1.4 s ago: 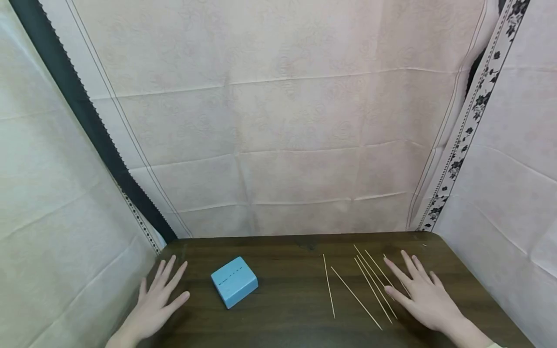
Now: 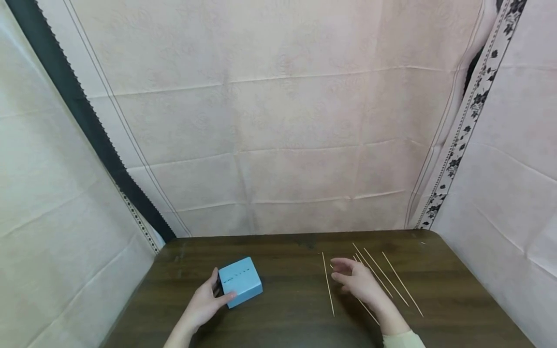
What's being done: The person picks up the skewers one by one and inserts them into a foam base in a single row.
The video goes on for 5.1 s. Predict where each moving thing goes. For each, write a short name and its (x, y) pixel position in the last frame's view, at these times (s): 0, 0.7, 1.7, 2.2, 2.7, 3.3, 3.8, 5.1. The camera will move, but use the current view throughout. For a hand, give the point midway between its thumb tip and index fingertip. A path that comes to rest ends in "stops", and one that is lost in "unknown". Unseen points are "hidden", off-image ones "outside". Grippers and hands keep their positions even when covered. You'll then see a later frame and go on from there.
blue foam block: (240, 281) (252, 289) hidden hidden hidden (254, 291) (253, 292) (258, 293)
thin wooden skewer: (328, 283) (328, 283) (327, 283) (327, 285) (328, 285) (322, 287) (320, 284) (307, 265)
left hand: (225, 279) (236, 284) unknown
right hand: (329, 268) (324, 276) (324, 282) (325, 282) (322, 283) (323, 284) (319, 280) (305, 259)

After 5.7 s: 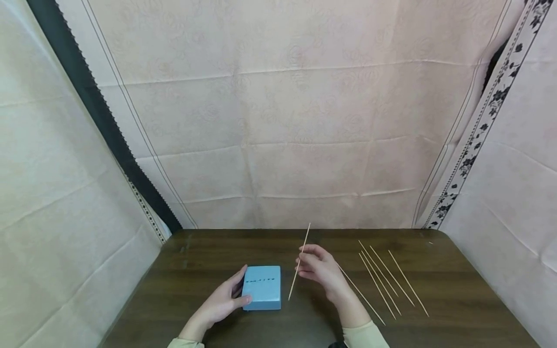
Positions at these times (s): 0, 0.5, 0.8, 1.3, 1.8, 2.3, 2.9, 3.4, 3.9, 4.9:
thin wooden skewer: (299, 261) (285, 253) (282, 254) (271, 253) (262, 255) (257, 257) (253, 259) (250, 260) (248, 262) (248, 265)
right hand: (297, 253) (284, 250) (281, 248) (269, 249) (261, 250) (255, 254) (251, 256) (248, 258) (245, 260) (244, 266)

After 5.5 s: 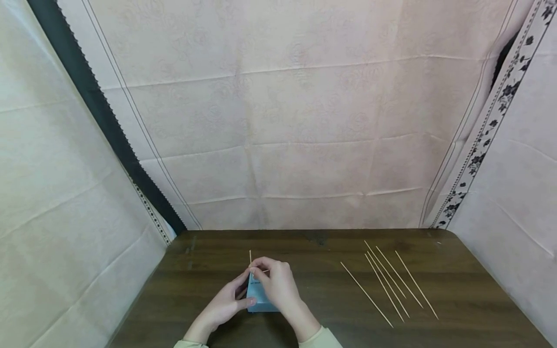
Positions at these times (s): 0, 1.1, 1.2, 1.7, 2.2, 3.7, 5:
right hand: (248, 268) (290, 267) (296, 271) (329, 282) (352, 286) (359, 292) (359, 290)

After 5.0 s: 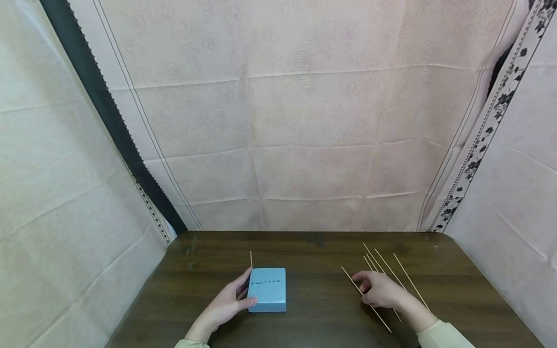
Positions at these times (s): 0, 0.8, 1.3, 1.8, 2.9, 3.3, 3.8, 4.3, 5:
thin wooden skewer: (366, 299) (366, 299) (364, 294) (351, 286) (334, 279) (329, 277) (318, 276) (303, 268) (294, 267)
right hand: (358, 291) (358, 292) (354, 287) (341, 275) (325, 268) (321, 268) (310, 265) (298, 260) (290, 259)

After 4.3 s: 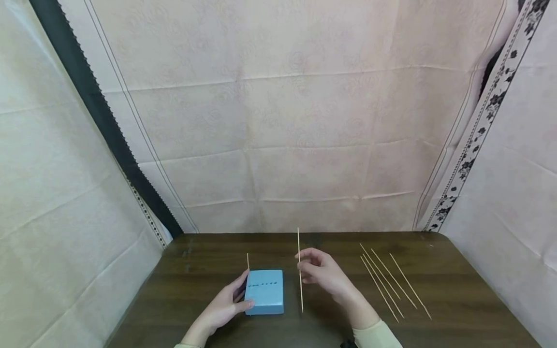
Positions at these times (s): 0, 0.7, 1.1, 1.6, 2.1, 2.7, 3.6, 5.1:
thin wooden skewer: (300, 270) (291, 269) (280, 269) (271, 261) (262, 260) (259, 263) (256, 265) (256, 268)
right hand: (294, 262) (287, 261) (278, 262) (268, 258) (259, 258) (255, 262) (252, 265) (252, 273)

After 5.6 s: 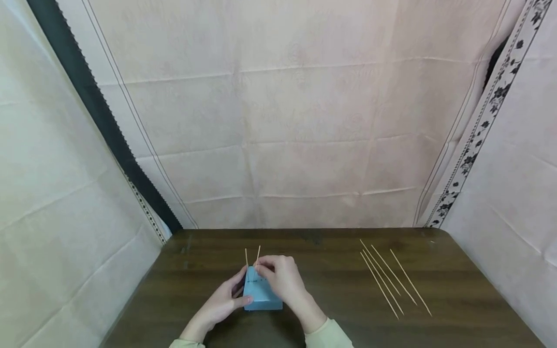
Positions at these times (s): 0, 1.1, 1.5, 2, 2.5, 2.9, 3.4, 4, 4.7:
right hand: (253, 266) (281, 266) (307, 266) (322, 272) (339, 278) (360, 279) (372, 280) (373, 286) (368, 284)

